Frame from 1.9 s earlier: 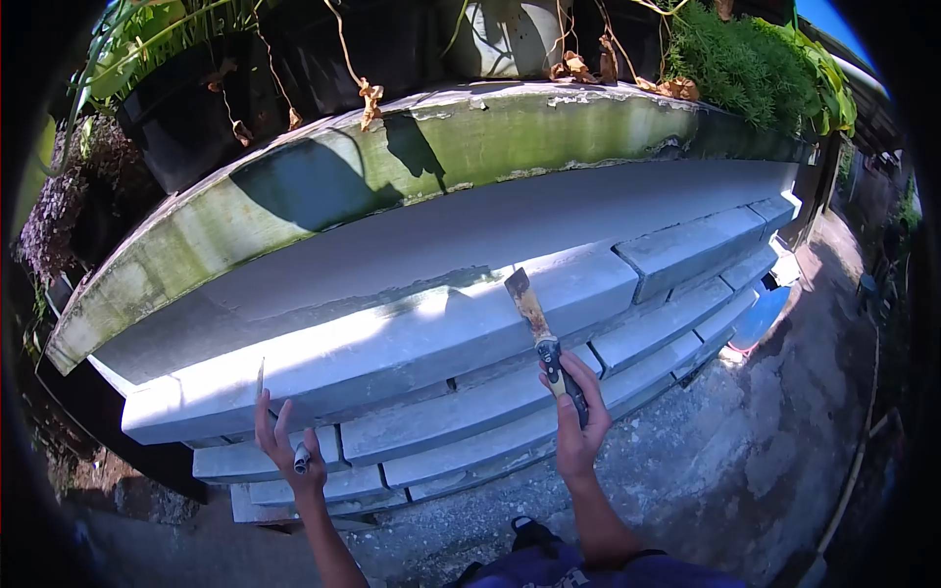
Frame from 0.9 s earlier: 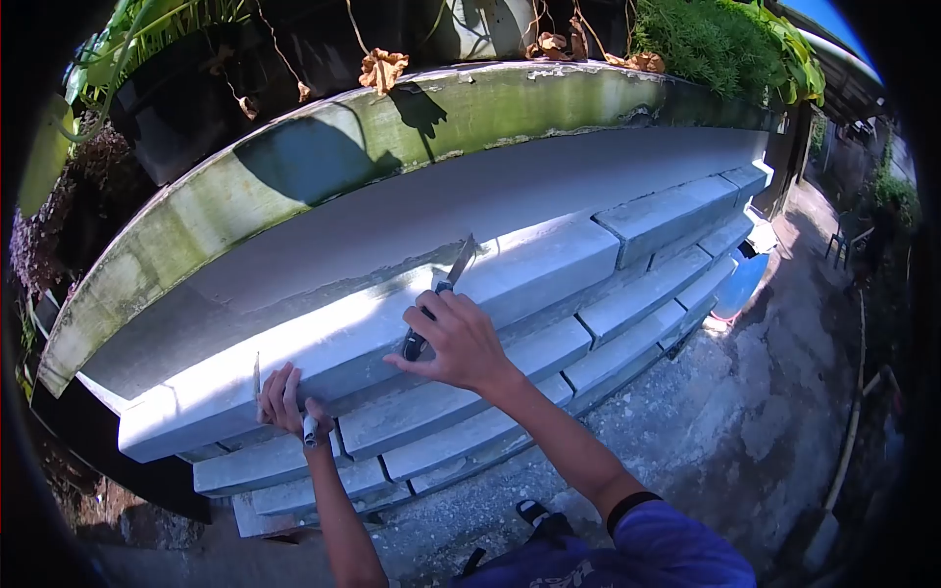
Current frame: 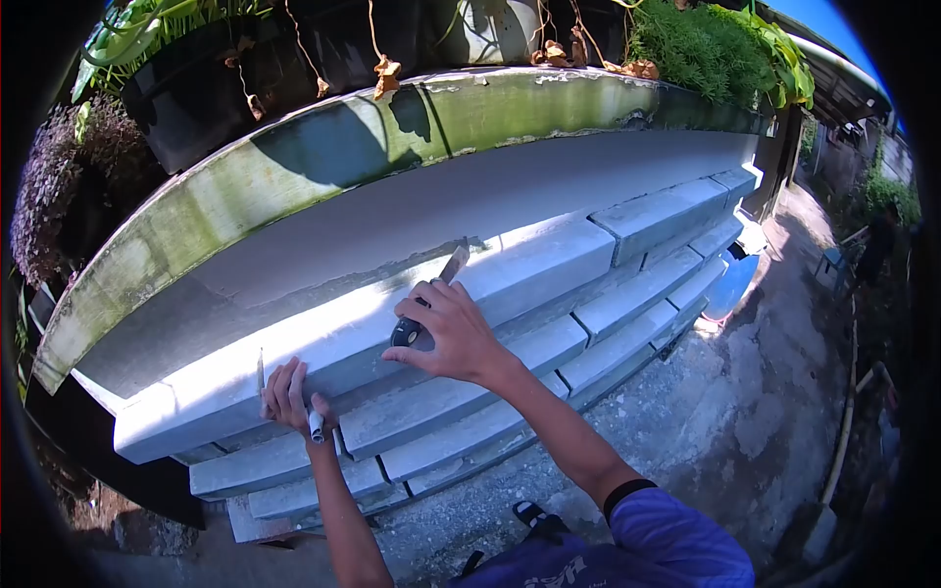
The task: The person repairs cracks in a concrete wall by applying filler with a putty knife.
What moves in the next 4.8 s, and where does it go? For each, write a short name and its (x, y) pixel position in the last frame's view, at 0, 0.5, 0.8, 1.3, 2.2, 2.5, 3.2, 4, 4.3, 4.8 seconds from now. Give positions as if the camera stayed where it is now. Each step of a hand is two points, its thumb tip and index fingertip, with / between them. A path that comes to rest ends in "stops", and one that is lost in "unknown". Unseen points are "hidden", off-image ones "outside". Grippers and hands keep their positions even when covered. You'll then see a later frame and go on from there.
putty knife with black handle: (437, 288) (440, 285) (419, 297) (433, 295) (445, 286) (444, 285) (441, 293) (450, 287) stops
right hand: (388, 358)/(404, 318) (387, 350)/(407, 315) (371, 363)/(390, 325) (381, 347)/(403, 311) (389, 341)/(413, 307) (393, 334)/(414, 299) (393, 353)/(413, 318) (401, 344)/(419, 310) (408, 338)/(427, 303) (407, 340)/(426, 307)

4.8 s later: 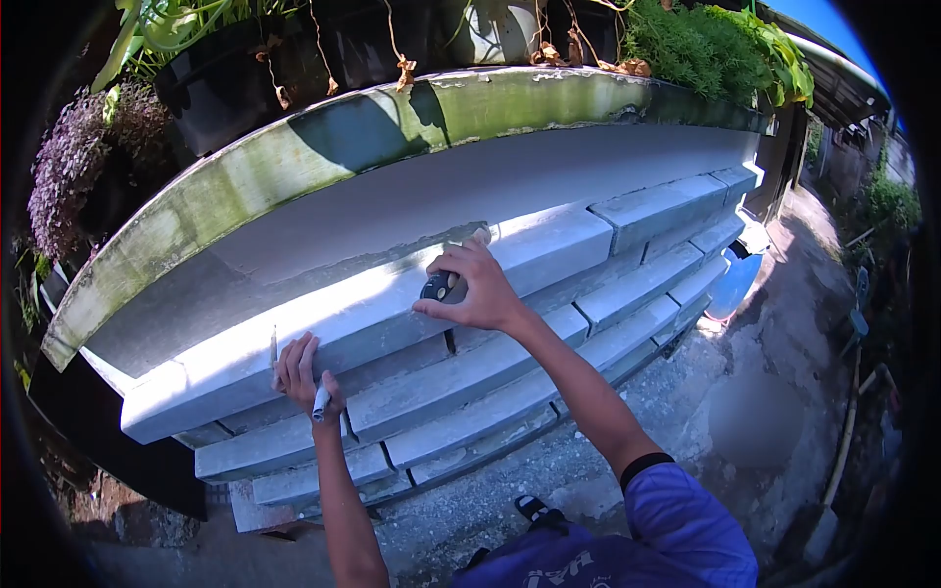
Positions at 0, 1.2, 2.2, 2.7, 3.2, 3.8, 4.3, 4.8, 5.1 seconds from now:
putty knife with black handle: (460, 263) (453, 272) (462, 266) (468, 257) (446, 274) (460, 274) (499, 262) (603, 322) (637, 319)
small white tube: (321, 401) (320, 401) (318, 403) (319, 401) (319, 403) (322, 401) (323, 398) (429, 338) (546, 280)
left hand: (328, 370)/(313, 342) (328, 372)/(313, 344) (328, 374)/(312, 344) (327, 372)/(313, 343) (327, 370)/(311, 341) (328, 369)/(312, 342) (330, 367)/(314, 343) (425, 327)/(408, 283) (536, 280)/(520, 237)
right hand: (416, 311)/(433, 283) (416, 329)/(431, 294) (422, 320)/(440, 287) (422, 312)/(441, 281) (413, 331)/(426, 296) (434, 338)/(444, 302) (474, 322)/(482, 282) (602, 398)/(600, 352) (641, 382)/(636, 350)

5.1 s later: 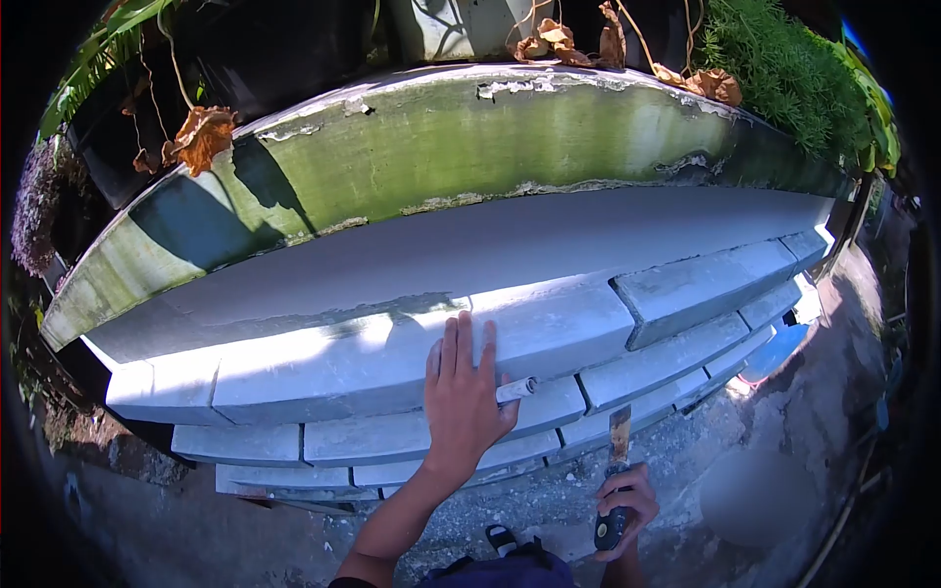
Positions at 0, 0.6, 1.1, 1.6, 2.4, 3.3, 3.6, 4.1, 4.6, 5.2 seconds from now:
putty knife with black handle: (616, 470) (610, 501) (363, 533) (326, 517) (361, 394) (323, 371) (320, 356) (349, 335) (345, 334) (339, 336)
small white tube: (512, 391) (533, 484) (338, 584) (317, 587) (225, 489) (236, 455) (228, 451) hidden hidden hidden
left hand: (501, 384)/(490, 325) (530, 492)/(563, 453) (345, 586)/(337, 576) (323, 582)/(321, 579) (234, 469)/(237, 460) (250, 456)/(255, 452) (239, 448)/(245, 443) (231, 441)/(239, 434) stops
right hand: (579, 555)/(600, 506) (602, 531)/(610, 524) (380, 578)/(399, 548) (335, 546)/(354, 528) (365, 425)/(376, 415) (311, 398)/(334, 381) (306, 378)/(338, 366) (324, 344)/(368, 340) (321, 346)/(363, 339) (317, 352)/(353, 345)

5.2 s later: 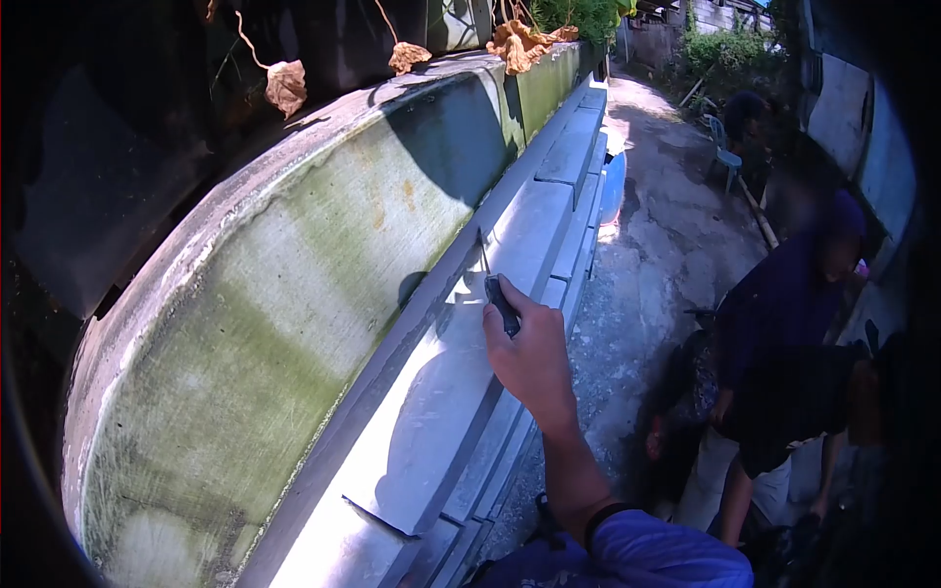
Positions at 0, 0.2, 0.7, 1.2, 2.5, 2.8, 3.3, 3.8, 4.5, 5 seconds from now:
putty knife with black handle: (491, 282) (494, 281) (501, 275) (501, 283) (615, 261) (635, 327) (666, 374) (653, 245) (563, 155) (556, 176)
small white tube: hidden hidden hidden hidden (627, 570) (669, 561) (694, 531) (646, 450) (546, 366) (548, 366)
left hand: (423, 561)/(422, 550) (423, 561)/(423, 550) (425, 566)/(427, 558) outside (627, 560)/(611, 555) (663, 545)/(644, 551) (699, 522)/(688, 532) (630, 433)/(613, 447) (520, 355)/(499, 333) (523, 350)/(502, 333)
right hand: (491, 307)/(499, 286) (495, 306)/(505, 282) (509, 293)/(507, 287) (503, 297)/(500, 305) (630, 270)/(625, 255) (659, 320)/(648, 324) (674, 360)/(668, 359) (653, 228)/(640, 216) (543, 160)/(556, 133) (536, 176)/(554, 146)

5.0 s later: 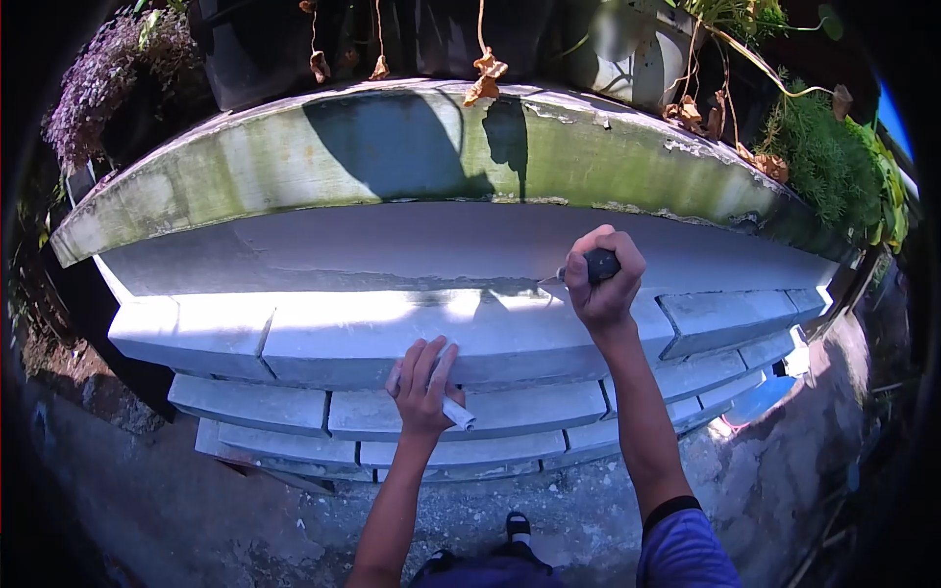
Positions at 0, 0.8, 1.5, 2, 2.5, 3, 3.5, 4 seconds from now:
putty knife with black handle: (578, 270) (563, 271) (617, 267) (597, 262) (634, 331) (630, 359) (613, 327) (582, 315)
left hand: (454, 381)/(451, 351) (450, 386)/(451, 351) (451, 382)/(450, 348) (459, 387)/(452, 345) (465, 401)/(453, 349) (459, 415)/(455, 351) (458, 402)/(453, 351) (464, 385)/(451, 346)
right hand: (561, 253)/(601, 240) (544, 248)/(579, 230) (589, 249)/(638, 235) (568, 242)/(606, 223) (634, 327)/(681, 330) (640, 385)/(652, 358) (625, 347)/(633, 326) (595, 329)/(601, 311)

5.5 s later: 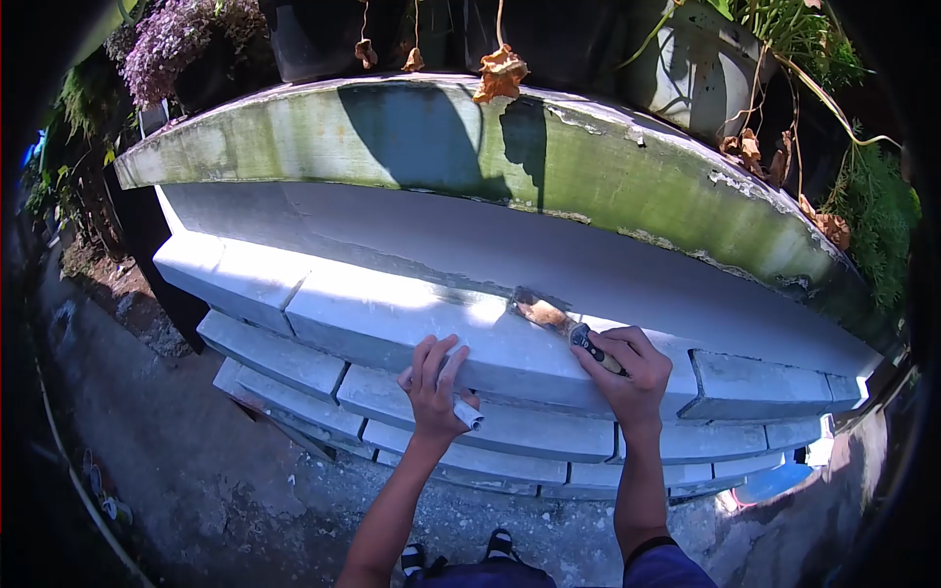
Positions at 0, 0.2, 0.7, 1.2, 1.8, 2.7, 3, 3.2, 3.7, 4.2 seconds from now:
putty knife with black handle: (575, 332) (581, 344) (568, 339) (588, 339) (572, 337) (586, 338) (562, 334) (560, 330) (511, 322) (561, 347)
small white tube: (462, 412) (458, 413) (457, 413) (459, 412) (459, 413) (459, 417) (454, 419) (456, 420) (427, 475) (328, 517)
left hand: (467, 388)/(461, 349) (463, 393)/(463, 350) (464, 392)/(463, 348) (466, 387)/(460, 347) (468, 392)/(462, 351) (466, 396)/(466, 348) (468, 401)/(463, 351) (471, 402)/(465, 350) (436, 456)/(441, 423) (341, 514)/(329, 484)
right hand: (591, 358)/(603, 343) (587, 363)/(600, 349) (577, 360)/(590, 345) (594, 355)/(608, 343) (582, 356)/(597, 344) (585, 353)/(602, 342) (567, 354)/(586, 340) (562, 348)/(582, 333) (520, 342)/(537, 329) (565, 363)/(583, 354)

